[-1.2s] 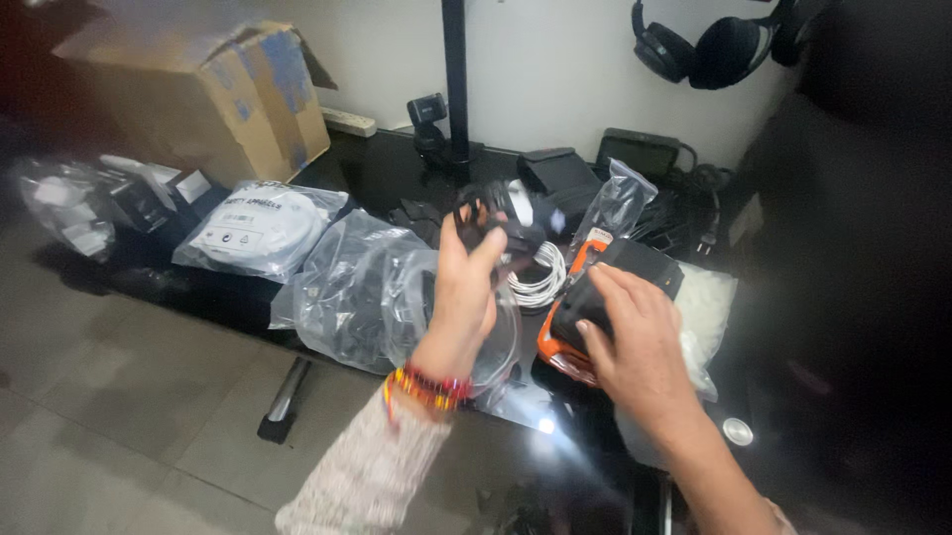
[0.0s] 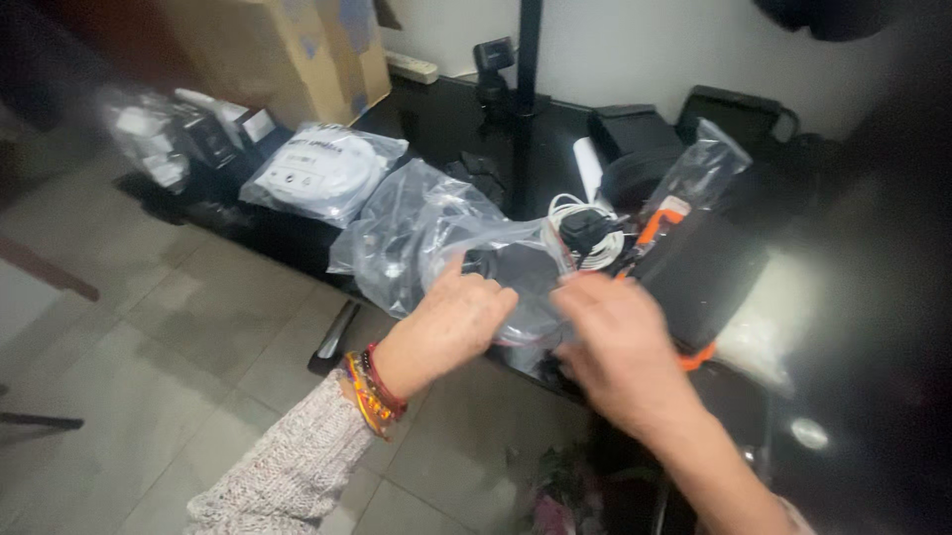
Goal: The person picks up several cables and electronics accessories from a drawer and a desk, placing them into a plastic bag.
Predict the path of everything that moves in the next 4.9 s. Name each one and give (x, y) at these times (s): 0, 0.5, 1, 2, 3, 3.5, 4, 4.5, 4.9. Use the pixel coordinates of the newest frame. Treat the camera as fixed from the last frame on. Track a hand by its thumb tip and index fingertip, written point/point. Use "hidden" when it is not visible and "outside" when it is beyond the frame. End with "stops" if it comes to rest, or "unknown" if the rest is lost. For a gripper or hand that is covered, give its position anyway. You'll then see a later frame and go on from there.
clear zip bag with red seal: (506, 290) (465, 281) (471, 274) (485, 285) (535, 304) (519, 298) (516, 288) stops
tangled bunch of black cables: (479, 266) (448, 272) (461, 273) (509, 288) (546, 287) (525, 291) (510, 288) (494, 278) (494, 278)
small bundled black cable: hidden hidden hidden hidden (604, 236) (657, 262) (675, 239) (611, 215) (581, 224)
thin looped black cable: hidden hidden hidden hidden hidden hidden (515, 259) (468, 257) (468, 258)
left hand: (495, 315)/(502, 309) (419, 266)/(438, 250) (448, 271)/(446, 260) (498, 279)/(507, 261) (541, 257)/(564, 221) (537, 294)/(543, 254) (472, 243)/(498, 242) (408, 243)/(437, 238) (403, 243)/(432, 240)
right hand: (566, 358)/(562, 300) (529, 345)/(511, 331) (527, 343)/(504, 319) (524, 328)/(556, 239) (593, 260)/(587, 238) (641, 295)/(640, 261) (700, 274)/(677, 233) (637, 202)/(618, 190) (597, 245)/(589, 206)

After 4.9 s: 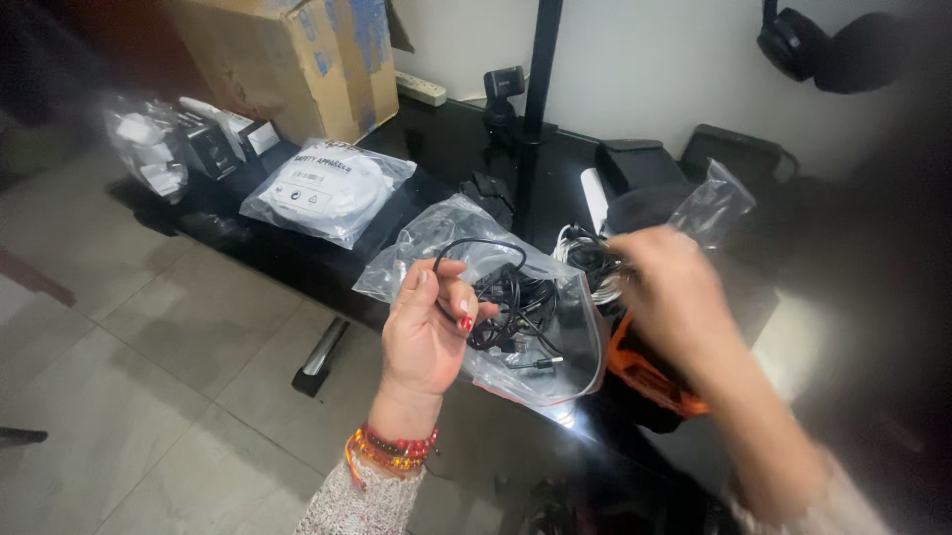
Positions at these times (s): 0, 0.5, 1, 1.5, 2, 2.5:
small bundled black cable: (602, 262) (615, 247) stops
thin looped black cable: (488, 290) (552, 327) (667, 319) (808, 355) (848, 319) (823, 341)
left hand: (423, 271)/(453, 270) (494, 292)/(515, 279) (537, 316)/(554, 298) (584, 316)/(593, 284) (608, 297)/(636, 295) (575, 257)/(607, 264)
right hand: (616, 282)/(611, 244) (589, 325)/(577, 306) (713, 290)/(702, 275) (876, 318)/(840, 315) (865, 301)/(863, 287) (880, 309)/(838, 280)

